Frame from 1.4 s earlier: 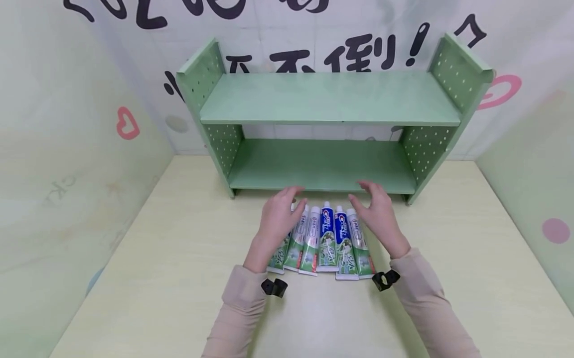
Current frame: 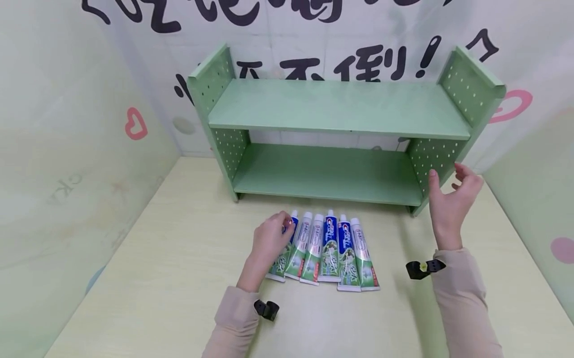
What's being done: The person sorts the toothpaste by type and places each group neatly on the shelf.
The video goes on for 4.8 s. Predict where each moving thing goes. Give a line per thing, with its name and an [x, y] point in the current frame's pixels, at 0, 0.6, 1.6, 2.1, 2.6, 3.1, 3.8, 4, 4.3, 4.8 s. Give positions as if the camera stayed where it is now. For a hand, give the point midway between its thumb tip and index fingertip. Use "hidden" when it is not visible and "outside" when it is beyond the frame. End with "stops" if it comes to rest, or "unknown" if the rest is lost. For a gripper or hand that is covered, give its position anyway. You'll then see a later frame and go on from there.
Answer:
blue and green Crest toothpaste tube: [285, 253] [285, 253] [284, 249] [281, 252] [282, 252] [280, 247] [297, 224] [307, 216] [324, 210] [351, 179]
left hand: [283, 223] [276, 229] [279, 242] [276, 246] [276, 246] [271, 239] [289, 215] [298, 208] [314, 201] [339, 169]
right hand: [432, 167] [443, 158] [435, 164] [435, 170] [436, 172] [436, 169] stops

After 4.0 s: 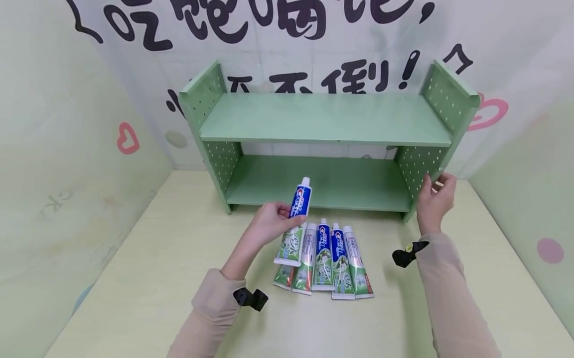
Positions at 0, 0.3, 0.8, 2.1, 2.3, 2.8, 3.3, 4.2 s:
blue and green Crest toothpaste tube: [296, 223] [311, 216] [335, 185] [383, 105] [386, 109] [392, 115] stops
left hand: [289, 216] [304, 209] [327, 176] [373, 99] [375, 101] [377, 106] [371, 100] [326, 155]

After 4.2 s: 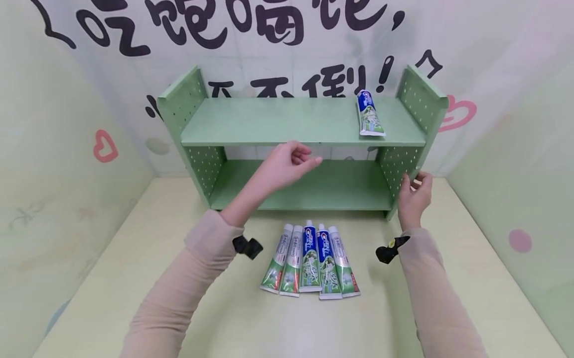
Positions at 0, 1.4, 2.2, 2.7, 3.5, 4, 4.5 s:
white and green toothpaste tube: [279, 259] [279, 259] [282, 250] [284, 246] [308, 219] [335, 199] [354, 183]
left hand: [308, 157] [273, 249] [273, 260] [272, 256] [299, 226] [326, 207] [342, 191]

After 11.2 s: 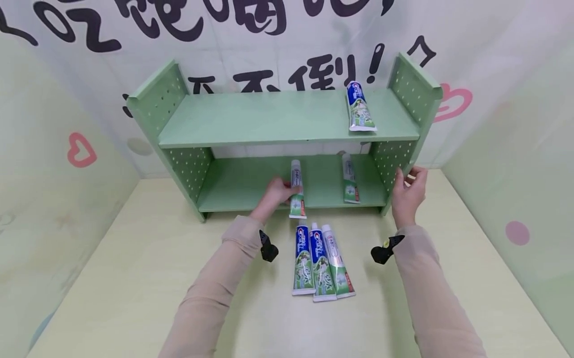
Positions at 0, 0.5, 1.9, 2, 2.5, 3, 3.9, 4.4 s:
left hand: [287, 189] [293, 182] [291, 180] [288, 184] [283, 225] [292, 253] [293, 264] [297, 266]

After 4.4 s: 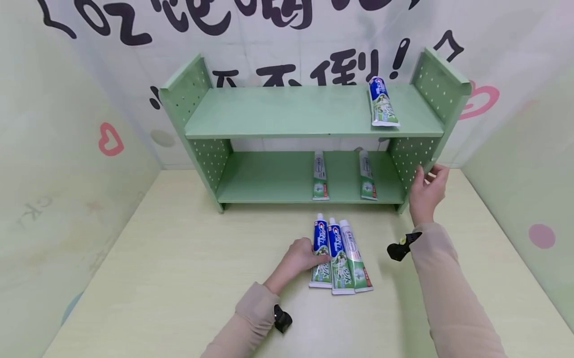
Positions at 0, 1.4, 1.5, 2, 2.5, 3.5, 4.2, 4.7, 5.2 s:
blue and green Crest toothpaste tube: [321, 253] [316, 244] [314, 242] [313, 233] [315, 226] [314, 205] [313, 183] [312, 155] [311, 124]
left hand: [314, 259] [308, 249] [307, 247] [305, 237] [307, 229] [305, 210] [304, 189] [304, 163] [303, 131]

